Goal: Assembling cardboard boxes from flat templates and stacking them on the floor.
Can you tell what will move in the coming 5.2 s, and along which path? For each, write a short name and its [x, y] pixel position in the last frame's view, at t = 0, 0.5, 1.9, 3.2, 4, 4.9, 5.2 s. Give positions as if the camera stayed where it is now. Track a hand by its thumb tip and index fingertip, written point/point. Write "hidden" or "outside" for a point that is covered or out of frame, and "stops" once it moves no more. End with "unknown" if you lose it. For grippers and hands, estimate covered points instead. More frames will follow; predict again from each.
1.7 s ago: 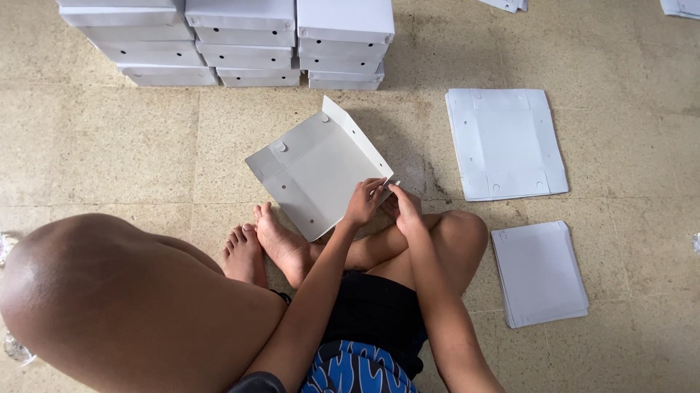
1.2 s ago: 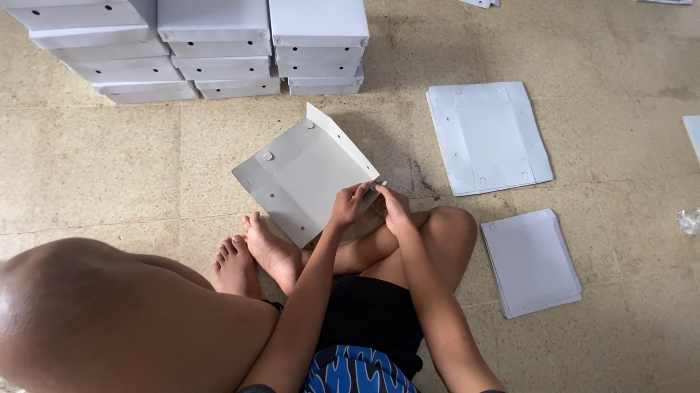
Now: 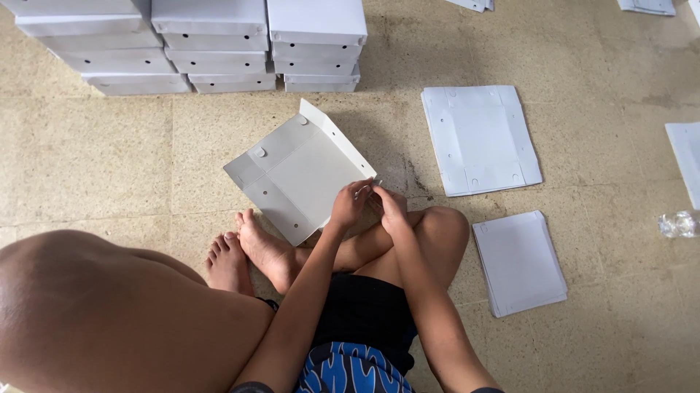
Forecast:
partly folded white cardboard box: [302, 172] [304, 172] [307, 175] [301, 175] [328, 156] [327, 150] [327, 151]
left hand: [368, 189]/[372, 181] [369, 190]/[374, 181] [371, 192]/[373, 188] [364, 192]/[365, 183] [340, 226]/[334, 188] [336, 237]/[343, 195] [334, 226]/[342, 198]
right hand: [374, 184]/[376, 187] [375, 184]/[378, 188] [379, 182]/[381, 187] [372, 189]/[372, 179] [373, 177]/[376, 180] [356, 185]/[358, 188] [359, 185]/[361, 190]

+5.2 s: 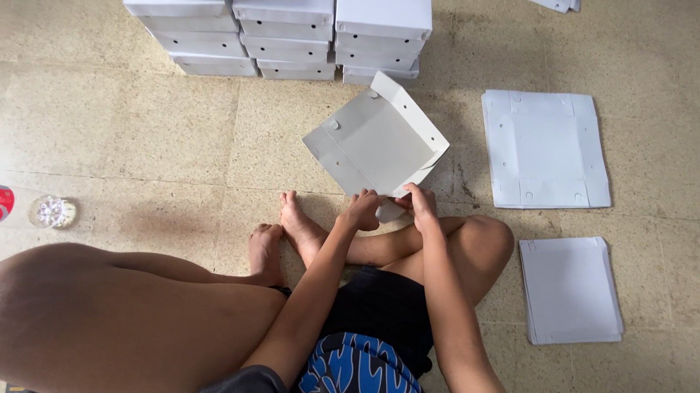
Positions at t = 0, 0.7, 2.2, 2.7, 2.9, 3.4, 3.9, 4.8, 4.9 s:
partly folded white cardboard box: [376, 146] [373, 138] [346, 156] stops
left hand: [373, 223]/[385, 196] [364, 199]/[370, 193] [387, 192]/[385, 200] stops
right hand: [404, 185]/[405, 190] [402, 185]/[402, 191] [397, 192]/[397, 201] [396, 195]/[397, 203] [397, 195]/[396, 203] [397, 194]/[396, 200] stops

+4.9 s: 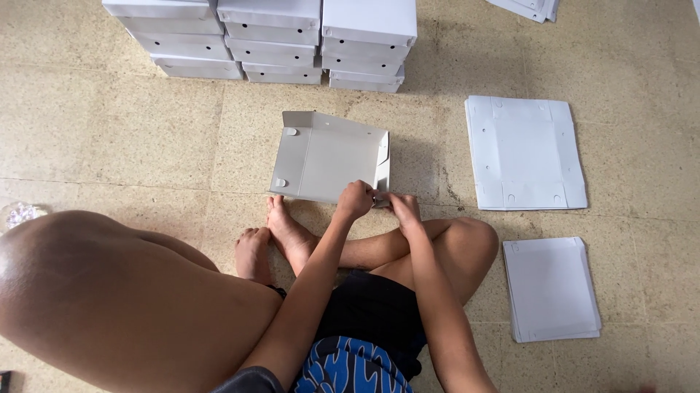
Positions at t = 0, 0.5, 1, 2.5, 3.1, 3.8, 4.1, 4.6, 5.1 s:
right hand: [381, 192]/[381, 197] [375, 194]/[377, 198] [377, 195]/[380, 198] [379, 193]/[377, 193] [371, 196]/[374, 195] [373, 203]/[374, 195] stops

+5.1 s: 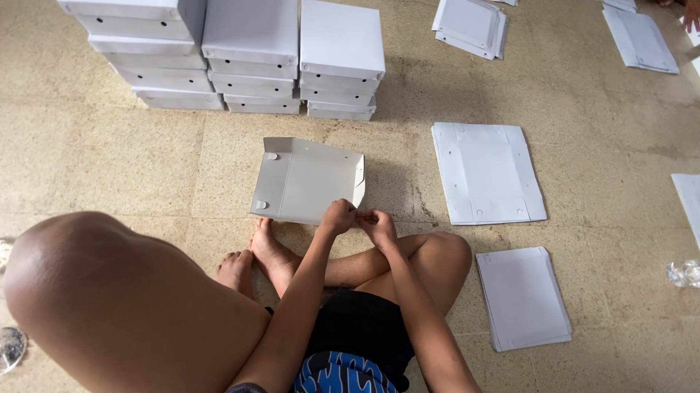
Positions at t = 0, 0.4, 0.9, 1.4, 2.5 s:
partly folded white cardboard box: [310, 181] [311, 181] [327, 186] [333, 168] [330, 178]
left hand: [356, 213]/[355, 216] [357, 219]/[353, 221] [346, 230]/[346, 228] [354, 219]/[362, 214] [344, 217]/[346, 200]
right hand: [354, 222]/[358, 215] [358, 224]/[359, 214] [385, 200]/[393, 198] [367, 203]/[370, 207] [355, 208]/[363, 204]

